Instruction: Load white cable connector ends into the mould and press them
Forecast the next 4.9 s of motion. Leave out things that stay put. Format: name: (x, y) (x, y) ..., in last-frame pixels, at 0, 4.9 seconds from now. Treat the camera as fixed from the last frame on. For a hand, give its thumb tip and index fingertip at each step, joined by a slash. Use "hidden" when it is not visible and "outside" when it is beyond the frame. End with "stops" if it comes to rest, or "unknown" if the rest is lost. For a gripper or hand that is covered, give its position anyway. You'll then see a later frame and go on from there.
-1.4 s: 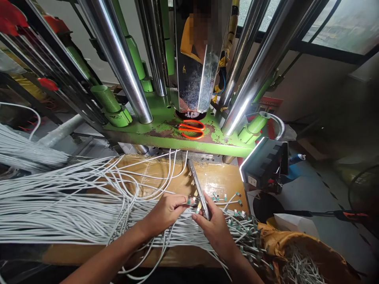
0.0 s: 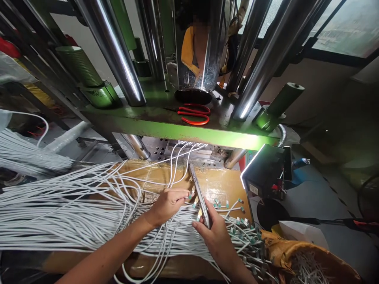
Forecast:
metal connector holder bar: (200, 196) (193, 185)
bunch of white cables with green connectors: (171, 215) (170, 207)
bunch of white cables with moulded ends: (175, 162) (137, 186)
left hand: (185, 196)/(193, 201) (127, 188)/(132, 194)

